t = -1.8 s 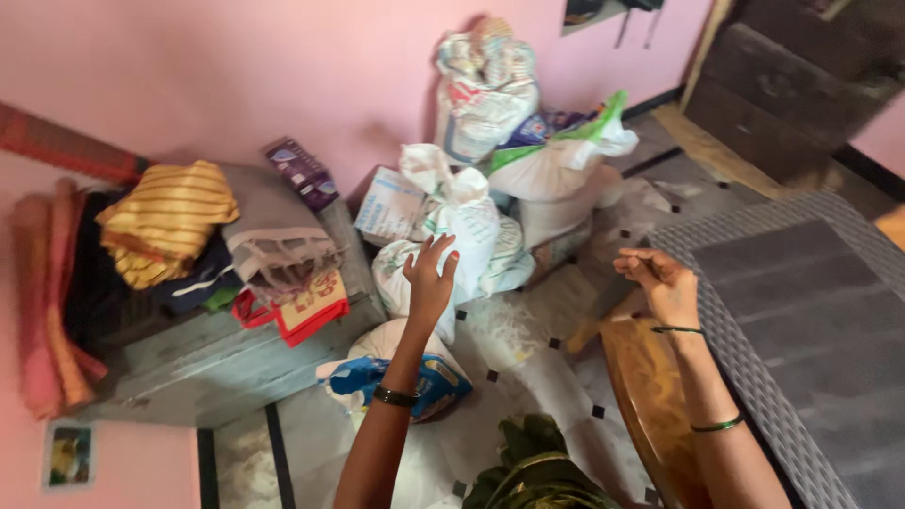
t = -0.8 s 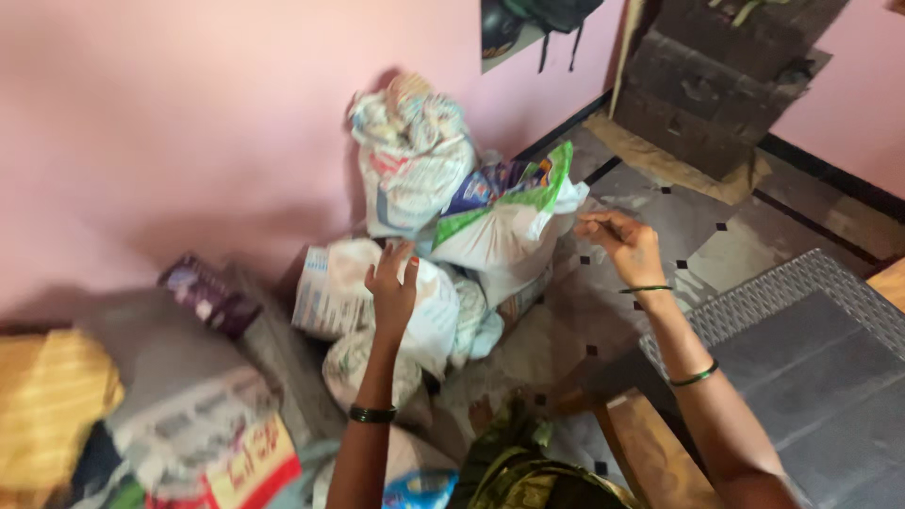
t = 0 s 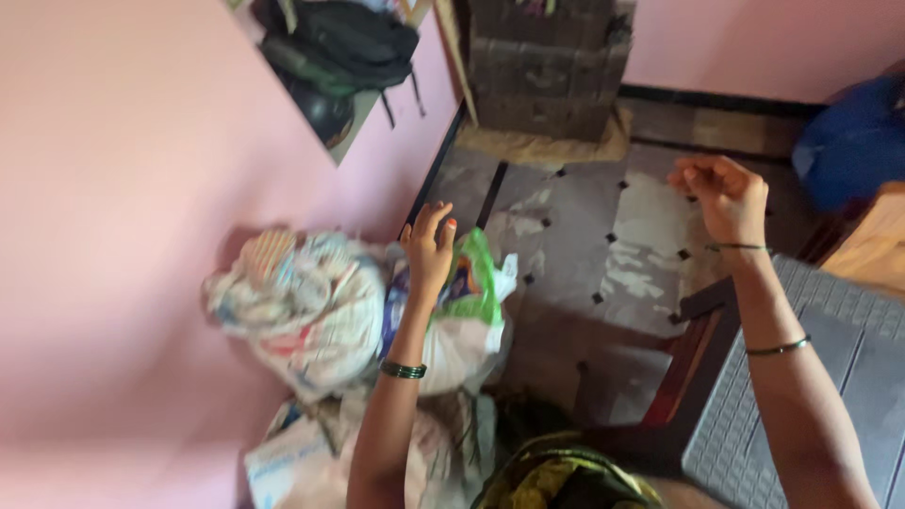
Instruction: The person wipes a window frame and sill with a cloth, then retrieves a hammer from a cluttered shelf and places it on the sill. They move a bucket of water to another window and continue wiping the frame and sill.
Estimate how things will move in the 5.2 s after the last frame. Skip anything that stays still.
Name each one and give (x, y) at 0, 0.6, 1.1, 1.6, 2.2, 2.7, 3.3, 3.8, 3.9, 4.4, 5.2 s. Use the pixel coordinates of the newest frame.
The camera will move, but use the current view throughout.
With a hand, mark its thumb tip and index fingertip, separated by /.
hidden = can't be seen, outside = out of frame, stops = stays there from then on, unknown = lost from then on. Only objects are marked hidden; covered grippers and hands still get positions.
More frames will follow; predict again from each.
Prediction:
left hand: (453, 227)/(450, 211) (569, 82)/(569, 67) (511, 24)/(508, 15) outside outside outside outside outside outside outside outside
right hand: (689, 172)/(683, 164) (754, 109)/(750, 105) outside outside outside outside outside outside outside outside outside

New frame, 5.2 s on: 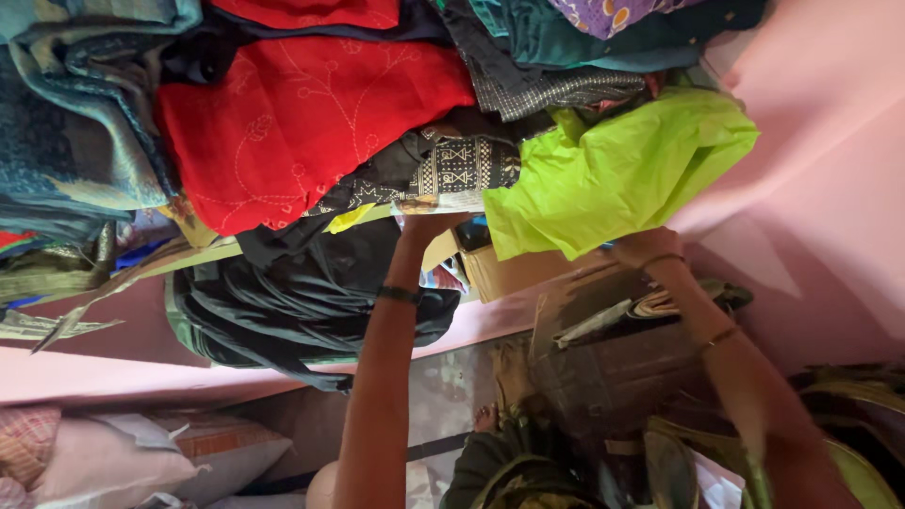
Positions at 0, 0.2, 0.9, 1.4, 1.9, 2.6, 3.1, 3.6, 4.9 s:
blue claw hammer: (605, 246) (606, 247) (639, 282) (499, 358) outside outside outside outside outside
left hand: (471, 212)/(466, 194) (473, 211)/(468, 189) (488, 231)/(470, 186) (381, 338)/(380, 332) outside outside outside outside outside
right hand: (599, 246)/(612, 233) (617, 266)/(637, 261) (708, 316)/(718, 301) (548, 371)/(562, 352) outside outside outside outside outside

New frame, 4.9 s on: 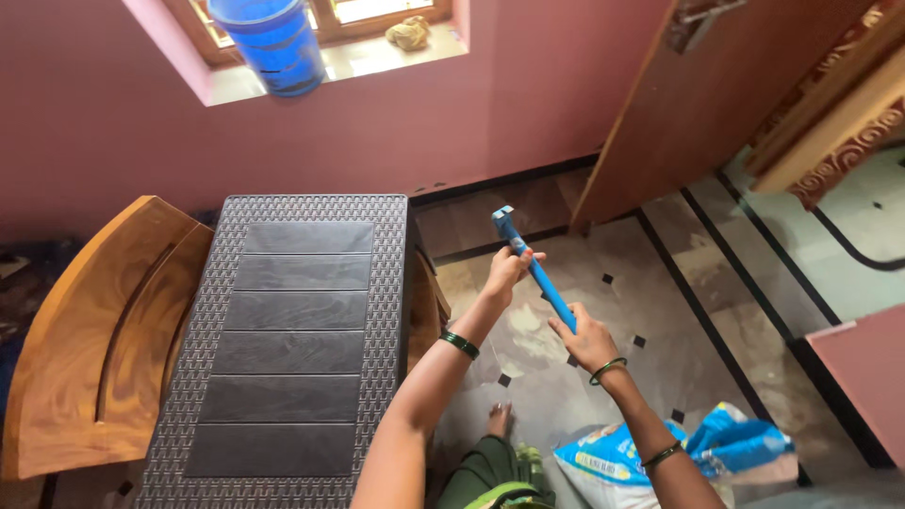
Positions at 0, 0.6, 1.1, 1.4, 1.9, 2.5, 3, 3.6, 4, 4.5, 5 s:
blue claw hammer: (539, 274) (556, 150) (520, 75) (476, 60) (423, 33) (419, 26) (417, 30) (412, 37) stops
left hand: (530, 250)/(528, 251) (549, 140)/(547, 144) (505, 83)/(503, 87) (448, 74)/(446, 76) (385, 39)/(384, 43) (384, 49)/(380, 55) (387, 81)/(370, 73) (389, 97)/(370, 80) stops
right hand: (552, 320)/(566, 314) (577, 178)/(583, 181) (547, 91)/(549, 90) (503, 70)/(503, 71) (441, 39)/(442, 40) (433, 31)/(433, 30) (429, 36)/(430, 33) stops

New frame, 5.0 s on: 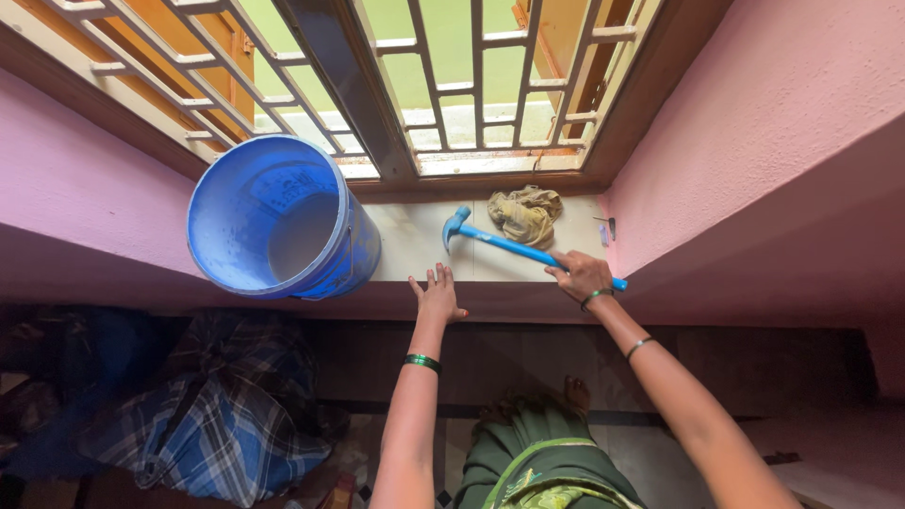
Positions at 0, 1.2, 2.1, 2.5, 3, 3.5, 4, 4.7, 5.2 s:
blue claw hammer: (530, 253) (544, 243) (544, 243) (546, 243) (542, 249) (508, 275) (437, 282) (426, 250) (431, 276)
left hand: (466, 317)/(445, 268) (467, 317)/(446, 268) (468, 318)/(446, 268) (467, 318)/(446, 268) (468, 317)/(446, 267) (470, 285)/(452, 268) (444, 260)/(434, 247) (450, 245)/(456, 233) (452, 262)/(452, 252)
right hand: (548, 270)/(551, 259) (553, 261)/(555, 250) (554, 258)/(557, 248) (555, 257)/(559, 245) (553, 260)/(557, 250) (525, 292)/(532, 280) (519, 271)/(527, 244) (536, 289)/(545, 230) (537, 279)/(551, 230)

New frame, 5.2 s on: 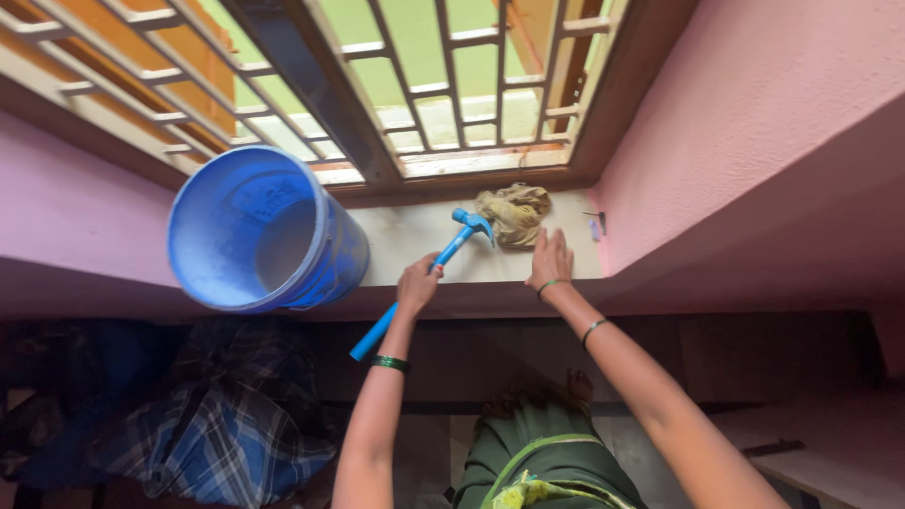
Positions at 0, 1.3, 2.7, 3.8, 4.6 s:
blue claw hammer: (420, 279) (424, 286) (409, 258) (401, 226) (395, 222)
blue plastic bucket: (263, 230) (233, 232) (205, 239) stops
left hand: (440, 264)/(441, 253) (279, 283)/(301, 278) (424, 259)/(422, 246) (422, 225)/(421, 219) (418, 223)/(415, 218)
right hand: (529, 276)/(541, 225) (443, 251)/(441, 254) (452, 250)/(447, 257) (547, 255)/(550, 220) (503, 249)/(508, 209)

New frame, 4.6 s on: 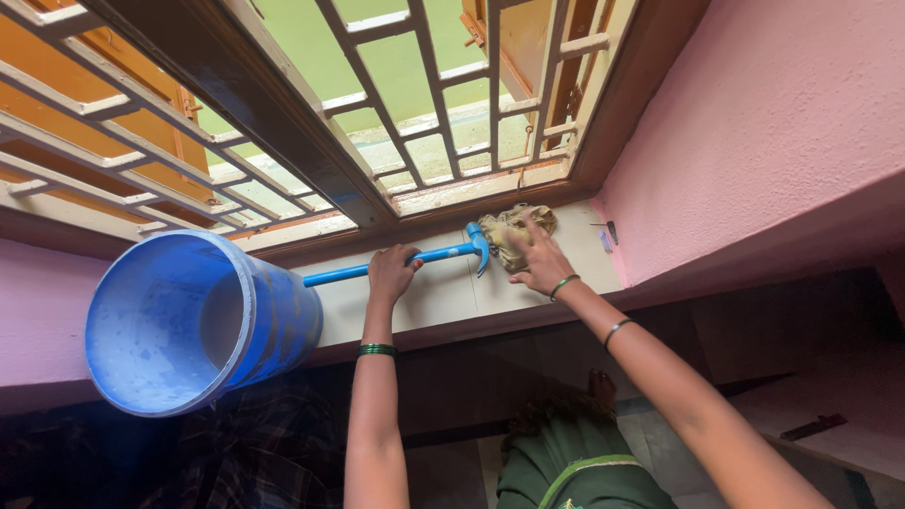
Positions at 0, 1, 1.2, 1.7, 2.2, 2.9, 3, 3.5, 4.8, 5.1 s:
crumpled beige cloth: (516, 232) (556, 220) stops
right hand: (516, 275)/(516, 234) (548, 309)/(521, 257) stops

